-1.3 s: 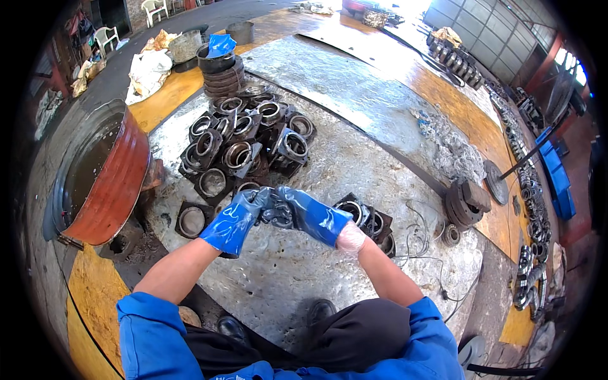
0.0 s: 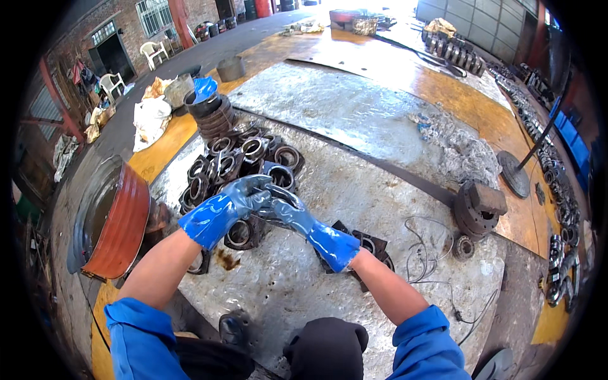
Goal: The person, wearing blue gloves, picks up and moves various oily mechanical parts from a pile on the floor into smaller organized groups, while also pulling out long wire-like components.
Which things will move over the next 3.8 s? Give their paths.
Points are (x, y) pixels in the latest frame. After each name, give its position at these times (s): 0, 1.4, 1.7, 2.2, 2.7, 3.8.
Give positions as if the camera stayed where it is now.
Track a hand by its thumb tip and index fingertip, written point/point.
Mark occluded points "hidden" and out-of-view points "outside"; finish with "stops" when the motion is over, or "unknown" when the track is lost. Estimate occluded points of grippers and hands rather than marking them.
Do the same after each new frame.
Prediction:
steel wire cable with looped ends: (275, 201) (275, 216) (277, 208) (330, 158) (302, 180) (276, 247)
dark square flange with ring: (240, 233) (240, 233) (240, 233) (240, 233) (244, 232) (264, 243)
left hand: (269, 194)/(272, 182) (272, 186)/(280, 181) (263, 168)/(280, 169) (245, 217)/(243, 217) (259, 235)/(249, 235) (261, 237)/(262, 238)
right hand: (285, 199)/(267, 196) (295, 152)/(280, 169) (272, 215)/(264, 200) (299, 180)/(295, 169) (288, 184)/(289, 183) (276, 249)/(277, 248)

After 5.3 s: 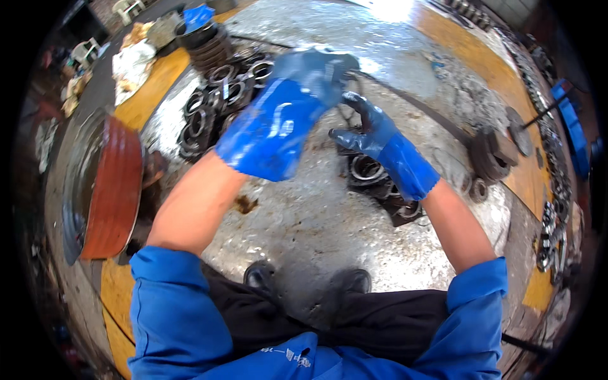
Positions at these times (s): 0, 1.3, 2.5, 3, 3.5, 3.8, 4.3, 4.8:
steel wire cable with looped ends: (350, 100) (289, 177) (303, 155) (300, 141) (327, 104) (356, 101) (463, 85) (408, 183)
dark square flange with ring: hidden (205, 202) (301, 157) (321, 144) (335, 119) (361, 131) (395, 149) (395, 149)
left hand: (338, 75)/(346, 64) (227, 231)/(218, 224) (300, 146)/(301, 135) (280, 140)/(292, 125) (331, 99)/(339, 94) (375, 102)/(366, 94) (480, 92)/(470, 77) (400, 118)/(396, 110)
right hand: (338, 133)/(340, 101) (310, 173)/(304, 171) (296, 161)/(299, 159) (335, 150)/(333, 140) (333, 133)/(334, 109) (342, 121)/(340, 112) (471, 119)/(448, 107) (471, 206)/(461, 202)

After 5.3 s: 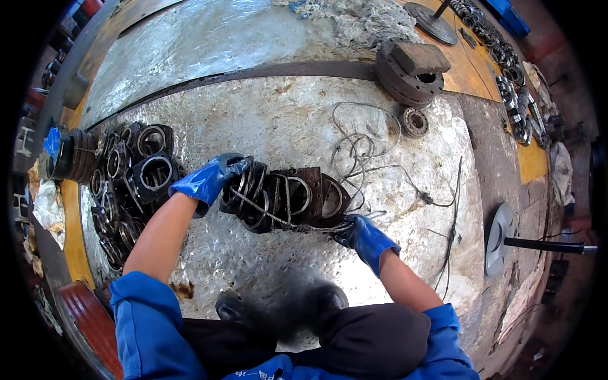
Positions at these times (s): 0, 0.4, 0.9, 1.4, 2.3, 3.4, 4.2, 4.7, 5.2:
steel wire cable with looped ends: (299, 226) (291, 200) (324, 164) (397, 243) (398, 239) (212, 134) (174, 202) (228, 168) (197, 172)
rusty brown square flange: (330, 199) (299, 154) (305, 116) stops
brown square flange with bright ring: (299, 195) (276, 173) (314, 135) stops
dark square flange with ring: (252, 187) (240, 202) (275, 196) (275, 196) (275, 196) (275, 196) hidden hidden hidden
dark square flange with ring: (235, 188) (224, 202) (239, 164) stops
left hand: (241, 164)/(238, 159) (224, 183)/(231, 188) (280, 234)/(290, 240) (236, 158)/(232, 152) (250, 185)/(244, 179) (143, 202)/(126, 177) (126, 247)/(104, 222) (152, 182)/(135, 183) (148, 190)/(146, 193)
right hand: (350, 214)/(335, 214) (324, 153)/(316, 158) (285, 118)/(283, 124) (423, 206)/(410, 203) (420, 174)/(396, 182) (191, 156)/(217, 173) (173, 201)/(176, 190) (229, 175)/(233, 191) (207, 190)/(218, 203)

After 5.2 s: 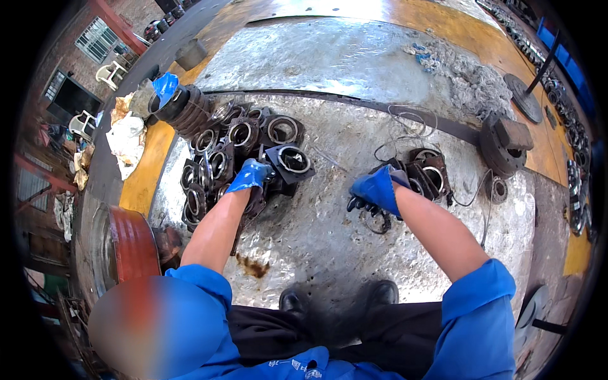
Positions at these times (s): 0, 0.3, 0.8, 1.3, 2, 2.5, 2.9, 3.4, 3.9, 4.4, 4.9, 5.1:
steel wire cable with looped ends: (347, 173) (352, 172) (322, 178) (323, 171) (280, 137) (308, 132) (344, 166) (340, 181) (322, 190) (337, 217) (333, 103) (339, 140)
dark square flange with bolt holes: (267, 175) (279, 175) (324, 185) (336, 198) (371, 202) (371, 202) (371, 202) (371, 202) (371, 202) (371, 202) hidden hidden
bluish square flange with shiny ring: (294, 161) (312, 163) (312, 163) (312, 163) (312, 163) (312, 163) (312, 163) (312, 167) (336, 202) (333, 201) (353, 199) (353, 199)
left hand: (272, 170)/(267, 171) (280, 159)/(278, 165) (325, 176)/(325, 175) (326, 163)/(332, 168) (227, 74)/(245, 69) (284, 106)/(295, 104) (294, 185)/(295, 195) (313, 185)/(313, 185) (324, 219)/(322, 214) (323, 178)/(334, 188) (317, 94)/(331, 91) (294, 131)/(287, 115)
right hand: (350, 190)/(353, 203) (353, 188)/(353, 203) (325, 201)/(326, 212) (334, 222)/(336, 217) (360, 179)/(353, 161) (316, 175)/(306, 167) (345, 174)/(343, 188) (356, 188)/(355, 198) (328, 219)/(334, 216) (335, 227)/(339, 217) (329, 152)/(328, 131) (332, 159)/(327, 161)

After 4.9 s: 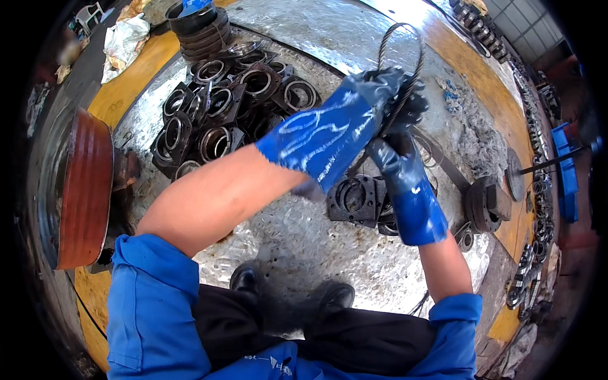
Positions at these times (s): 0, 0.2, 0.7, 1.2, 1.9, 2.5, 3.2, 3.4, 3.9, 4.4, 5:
steel wire cable with looped ends: (399, 100) (375, 135) (368, 146) (361, 166) (333, 178) (332, 178) (355, 148) (388, 163) (397, 170) (388, 177) (348, 174)
dark square flanges with bolt holes: hidden hidden (281, 136) (280, 134) (297, 140) (330, 204) (313, 221) (324, 212) stops
dark brown square flange with ring: hidden hidden hidden hidden (327, 160) (327, 160) (327, 160) (321, 159) (313, 158) (314, 161) (295, 130)
left hand: (393, 84)/(402, 87) (327, 102)/(323, 81) (292, 150)/(273, 115) (288, 150)/(274, 115) (308, 152)/(309, 132) (312, 192)/(310, 186) (357, 137)/(358, 135) (408, 136)/(395, 139) (307, 172)/(317, 157) (308, 171)/(308, 171) (299, 121)/(304, 123)
right hand: (371, 145)/(372, 121) (364, 151)/(349, 149) (365, 156)/(341, 165) (357, 193)/(339, 196) (331, 208)/(332, 200) (310, 210)/(320, 194) (359, 189)/(357, 162) (378, 185)/(363, 165) (370, 180)/(360, 186) (360, 190)/(351, 200) (339, 194)/(345, 200)

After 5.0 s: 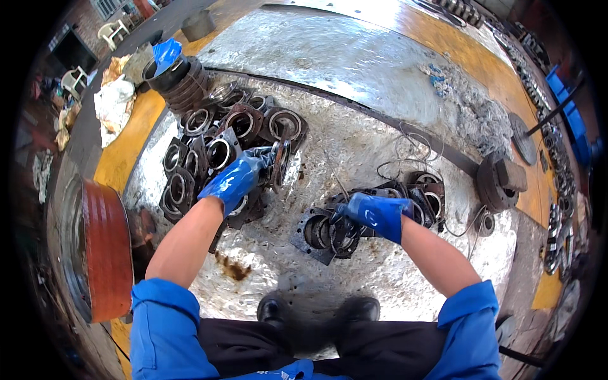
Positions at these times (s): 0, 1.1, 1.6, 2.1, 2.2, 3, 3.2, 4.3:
steel wire cable with looped ends: (342, 192) (313, 171) (345, 179) (398, 193) (399, 190) (443, 180) (440, 182) (408, 174)
dark square flanges with bolt holes: (323, 235) (323, 235) (323, 235) (338, 227) (338, 226) (401, 230) (401, 224) (401, 224)
dark brown square flange with ring: (280, 163) (315, 215) (318, 217) (312, 203) (312, 205) (384, 209) (379, 214) (371, 216)
left hand: (279, 156)/(284, 156) (317, 142)/(319, 147) (324, 162)/(330, 143) (304, 204)/(297, 189) (312, 211)/(304, 196) (383, 214)/(372, 196) (367, 218)/(366, 200) (224, 190)/(216, 175)
right hand: (337, 214)/(345, 218) (351, 201)/(359, 190) (329, 197)/(323, 185) (370, 191)/(358, 191) (369, 192)/(356, 196) (419, 178)/(401, 182) (416, 180)/(396, 189) (407, 146)/(387, 166)

